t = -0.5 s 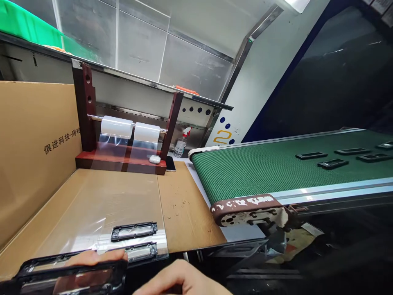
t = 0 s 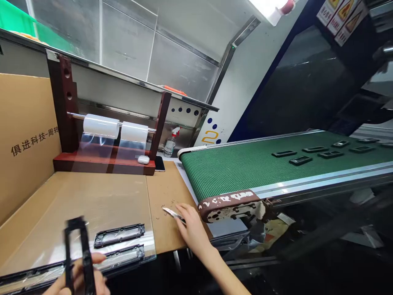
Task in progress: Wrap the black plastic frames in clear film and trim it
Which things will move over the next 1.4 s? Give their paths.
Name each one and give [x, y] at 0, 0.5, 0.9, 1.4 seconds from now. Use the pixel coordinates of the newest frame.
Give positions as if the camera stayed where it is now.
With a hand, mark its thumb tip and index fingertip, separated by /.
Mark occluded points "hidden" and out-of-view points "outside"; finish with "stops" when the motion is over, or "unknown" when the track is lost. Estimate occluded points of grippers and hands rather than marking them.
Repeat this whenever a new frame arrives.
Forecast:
black plastic frame: hidden [79, 269] [72, 234] [57, 241]
silver utility knife: [177, 216] [184, 222] stops
right hand: [178, 217]/[173, 207] [111, 259]/[105, 244] [91, 239]/[86, 224] [82, 243]/[77, 230]

